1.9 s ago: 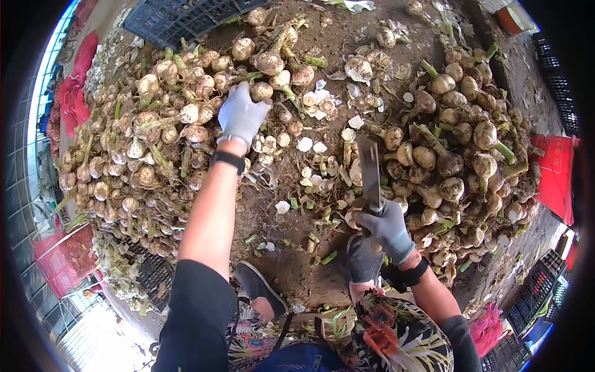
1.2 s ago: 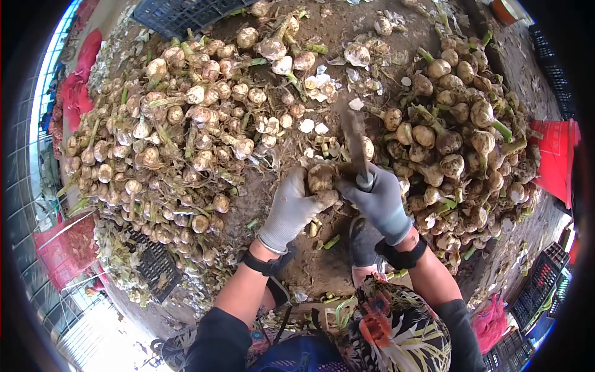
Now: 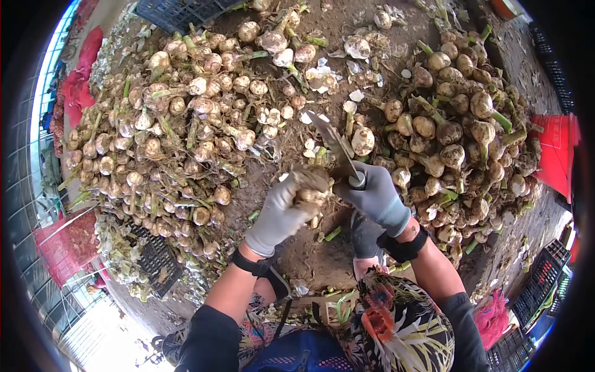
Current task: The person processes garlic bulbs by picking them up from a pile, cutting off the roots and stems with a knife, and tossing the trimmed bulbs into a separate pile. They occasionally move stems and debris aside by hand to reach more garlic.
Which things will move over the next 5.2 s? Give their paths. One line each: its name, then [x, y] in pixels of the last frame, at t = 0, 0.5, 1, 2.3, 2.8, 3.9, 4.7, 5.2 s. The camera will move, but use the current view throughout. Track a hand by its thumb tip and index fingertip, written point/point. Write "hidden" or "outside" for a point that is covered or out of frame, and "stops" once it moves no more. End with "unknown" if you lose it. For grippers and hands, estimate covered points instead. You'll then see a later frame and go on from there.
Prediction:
steel cleaver: [335, 145] [366, 121] [394, 101] [341, 137] [397, 125] hidden [374, 146] [368, 147]
white garlic bulb with green stem: [283, 57] [283, 57] [310, 77] [312, 127] hidden hidden hidden hidden
left hand: [323, 206]/[323, 189] [413, 141]/[401, 118] [297, 96]/[290, 90] [313, 179]/[309, 161] [317, 192]/[324, 167] [409, 154]/[415, 124] [298, 115]/[283, 87] [284, 107]/[279, 101]
right hand: [337, 188]/[335, 178] [343, 200]/[343, 191] [362, 134]/[359, 131] [321, 183]/[319, 167] [363, 168]/[362, 159] [363, 201]/[363, 197] [354, 184]/[355, 175] [351, 185]/[352, 178]

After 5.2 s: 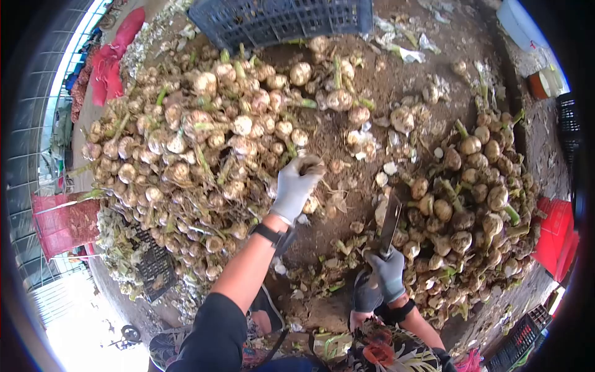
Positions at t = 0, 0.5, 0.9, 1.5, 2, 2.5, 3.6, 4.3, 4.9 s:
steel cleaver: [390, 221] [397, 222] [395, 220] [390, 224] [388, 225] [399, 221] [417, 210] [390, 227] [334, 258]
round garlic bulb with thick stem: hidden hidden hidden hidden hidden hidden [325, 214] [328, 250] [330, 270]
left hand: [324, 170]/[320, 161] outside [295, 161]/[285, 138] [300, 224]/[305, 208] [318, 173]/[308, 159] [371, 48]/[351, 16] [327, 217]/[318, 207] [339, 282]/[335, 251] [337, 301]/[331, 270]
right hand: [367, 252]/[369, 245] [375, 252]/[377, 245] [373, 251]/[375, 243] [369, 256]/[371, 248] [367, 254]/[370, 247] [377, 252]/[380, 245] [380, 240]/[378, 230] [351, 273]/[354, 253] [366, 275]/[367, 271]

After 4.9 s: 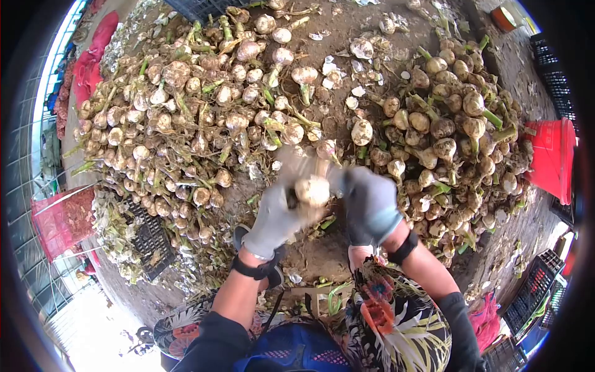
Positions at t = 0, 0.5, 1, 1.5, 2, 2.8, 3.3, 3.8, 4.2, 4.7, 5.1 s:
steel cleaver: [311, 170] [315, 179] [404, 162] [378, 132] [300, 203] [347, 175] [371, 131] [300, 205] [337, 176] [342, 178] [374, 148]
round garlic bulb with thick stem: [312, 191] [316, 192] [358, 177] stops
brownish garlic bulb: [325, 149] [325, 149] [344, 151] [326, 173] [316, 180] [449, 231] hidden hidden hidden hidden hidden
small garlic bulb with thin stem: hidden hidden [296, 154] [296, 154] [296, 154] [296, 154] [329, 179] [316, 185] [314, 197] hidden hidden
left hand: [319, 211]/[308, 178] [311, 228]/[315, 226] [356, 149]/[329, 141] [341, 193]/[333, 164] [321, 204]/[313, 183] [404, 237]/[413, 220] [329, 187]/[325, 167] [317, 211]/[304, 181] [326, 211]/[311, 189] [385, 242]/[398, 232] [293, 147]/[291, 127]
right hand: [349, 186]/[348, 181] [338, 207]/[335, 192] [380, 197]/[379, 190] [344, 172]/[340, 162] [341, 207]/[341, 195] [355, 210]/[355, 208] [346, 172]/[344, 164] [340, 210]/[338, 201] [359, 198]/[360, 196] [352, 218]/[351, 211] [359, 186]/[359, 180]

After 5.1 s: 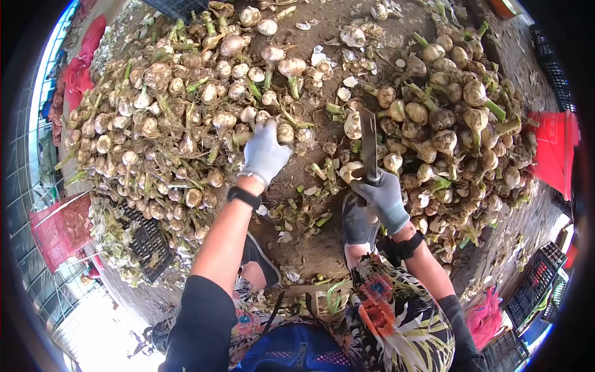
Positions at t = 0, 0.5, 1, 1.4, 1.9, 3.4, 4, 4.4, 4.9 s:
steel cleaver: [368, 142] [295, 194] [292, 195] [300, 199] [314, 186] [363, 139] [297, 199] [322, 167] [338, 155]
large pale garlic bulb: [284, 133] [312, 175] [307, 175] [307, 181] [303, 198] hidden hidden hidden hidden
dirty garlic bulb: hidden hidden hidden hidden hidden [319, 177] [309, 177] [305, 194] hidden
left hand: [283, 144]/[279, 123] [314, 202]/[299, 169] [313, 203]/[297, 173] [313, 209]/[304, 185] [310, 233]/[313, 225] [326, 191]/[323, 171] [305, 205]/[296, 177] [314, 217]/[304, 188] [361, 236]/[366, 234]
right hand: [353, 183]/[353, 177] [341, 202]/[340, 194] [336, 204]/[335, 196] [339, 201]/[337, 194] [335, 213]/[330, 199] [331, 179]/[332, 165] [337, 205]/[334, 189] [349, 187]/[350, 188] [344, 202]/[342, 202]

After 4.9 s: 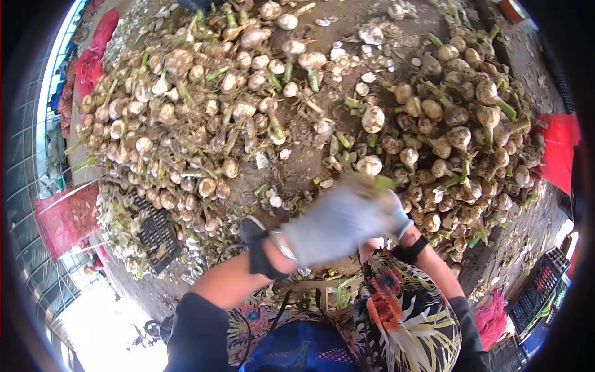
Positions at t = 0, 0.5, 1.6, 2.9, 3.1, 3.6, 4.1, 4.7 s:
steel cleaver: [357, 147] [373, 137] [347, 150] [377, 88] [379, 102] [386, 106] [384, 85] [300, 171]
large pale garlic bulb: hidden [268, 103] [328, 174] hidden hidden hidden hidden hidden
small garlic bulb: [290, 89] [290, 89] [290, 89] [337, 129] [337, 139] [276, 1] hidden hidden
wide garlic bulb with green stem: [311, 60] [311, 60] [311, 60] [311, 60] [311, 60] [311, 60] [339, 124] [312, 150]
left hand: [383, 223]/[388, 221] [274, 117]/[264, 104] [341, 197]/[334, 165] [341, 145]/[339, 123] [341, 154]/[341, 138] outside/[283, 8] [340, 136]/[337, 98] [308, 177]/[296, 143]
right hand: [361, 194]/[359, 194] [364, 175]/[364, 170] [369, 174]/[371, 169] [350, 125]/[346, 120] [354, 141]/[351, 138] [359, 141]/[359, 138] [359, 115]/[354, 111] [349, 165]/[345, 161]

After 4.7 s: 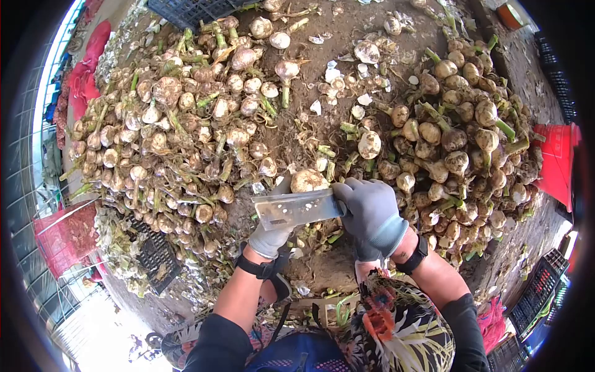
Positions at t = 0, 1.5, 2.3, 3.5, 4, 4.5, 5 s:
steel cleaver: [297, 208] [343, 166] [289, 213] [333, 193] [346, 171] [287, 218] [327, 185]
small muddy garlic bulb: [268, 167] [268, 167] [305, 192] [389, 226] hidden hidden hidden
round white garlic bulb: hidden hidden hidden hidden [253, 181] [297, 200] [305, 219]
left hand: [304, 214]/[292, 175] [255, 190]/[254, 176] [305, 217]/[294, 196] [398, 270]/[396, 257] [248, 191]/[241, 175] [301, 222]/[300, 209] [313, 237]/[306, 213]
right hand: [346, 201]/[341, 198] [339, 204]/[342, 199] [332, 217]/[327, 203] [347, 232]/[346, 228] [343, 208]/[346, 204] [326, 225]/[326, 214] [350, 210]/[351, 200]

